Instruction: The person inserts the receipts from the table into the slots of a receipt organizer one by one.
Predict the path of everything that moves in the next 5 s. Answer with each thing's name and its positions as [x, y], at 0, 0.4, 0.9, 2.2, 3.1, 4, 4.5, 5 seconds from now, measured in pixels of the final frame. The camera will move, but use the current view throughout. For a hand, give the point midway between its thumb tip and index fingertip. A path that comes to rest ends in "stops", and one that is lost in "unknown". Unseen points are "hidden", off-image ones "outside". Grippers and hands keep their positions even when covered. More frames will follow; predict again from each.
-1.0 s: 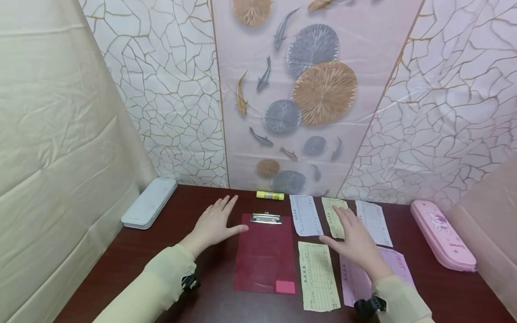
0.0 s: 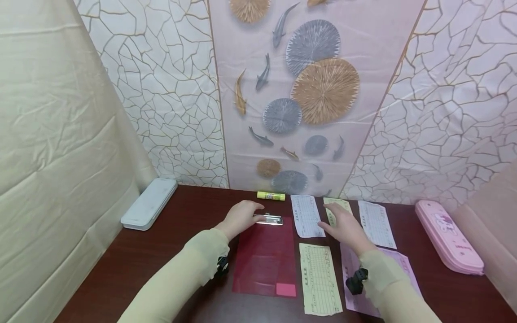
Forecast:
right hand: [326, 212] [321, 211] [319, 208] [312, 201] [311, 202] [315, 197] [324, 203] [329, 210]

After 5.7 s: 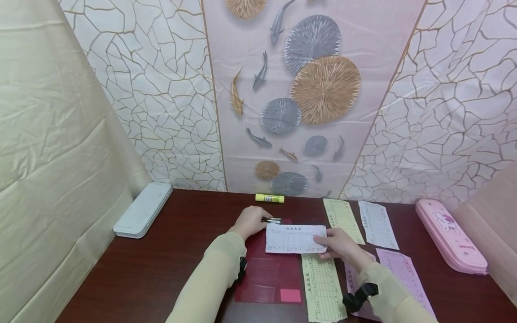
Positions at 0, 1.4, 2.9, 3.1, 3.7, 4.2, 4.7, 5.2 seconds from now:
white paper receipt: [296, 239] [271, 241] [271, 234] stops
right hand: [317, 237] [287, 236] [288, 228] [288, 227] [291, 230] [291, 230] [293, 228] [305, 222]

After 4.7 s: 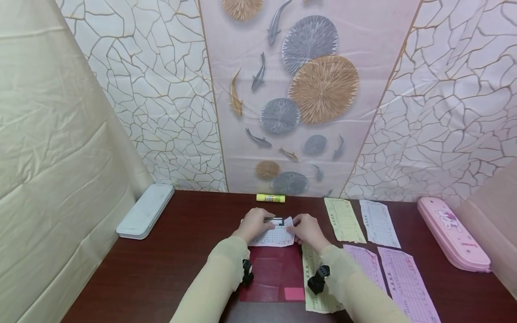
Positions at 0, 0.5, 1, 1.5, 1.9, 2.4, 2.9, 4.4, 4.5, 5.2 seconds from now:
small yellow paper receipt: [344, 221] [344, 221] [344, 221] [344, 221] [340, 220] [340, 222] [338, 222] [331, 219] [332, 217] [329, 216]
right hand: [294, 228] [306, 222] [330, 216] [344, 208] [344, 209] [345, 207] [347, 208] [353, 210] [355, 211] [354, 216]

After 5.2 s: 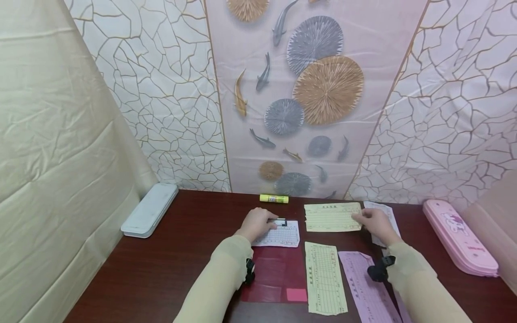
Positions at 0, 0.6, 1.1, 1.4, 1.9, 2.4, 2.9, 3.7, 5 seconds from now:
small yellow paper receipt: [333, 217] [327, 220] [315, 233] [310, 238] [296, 245] [286, 243] [280, 243] [275, 243] [277, 239]
right hand: [358, 217] [351, 222] [341, 233] [337, 237] [323, 243] [312, 241] [304, 240] [299, 239] [296, 234]

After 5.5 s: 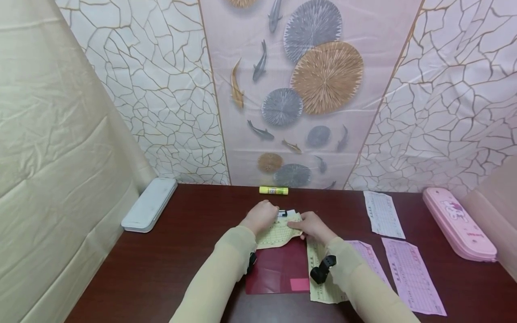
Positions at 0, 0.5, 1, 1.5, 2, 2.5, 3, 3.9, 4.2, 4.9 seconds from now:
right hand: [296, 225] [296, 214] [295, 217] [292, 218] [276, 237] [274, 236] [275, 234] [301, 222] [318, 219] [356, 214]

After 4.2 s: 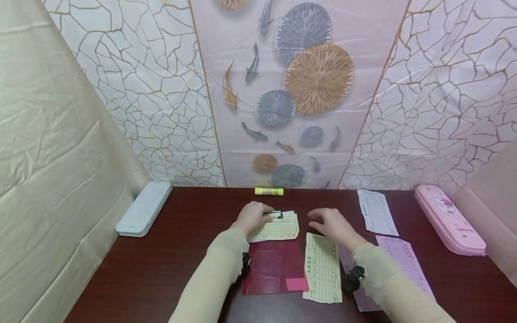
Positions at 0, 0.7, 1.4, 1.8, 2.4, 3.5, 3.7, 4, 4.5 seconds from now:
white paper receipt: [377, 213] [377, 213] [377, 213] [375, 212] [371, 211] [353, 212] [351, 209] stops
right hand: [313, 219] [350, 213] [366, 205] [373, 196] [378, 200] [375, 204] stops

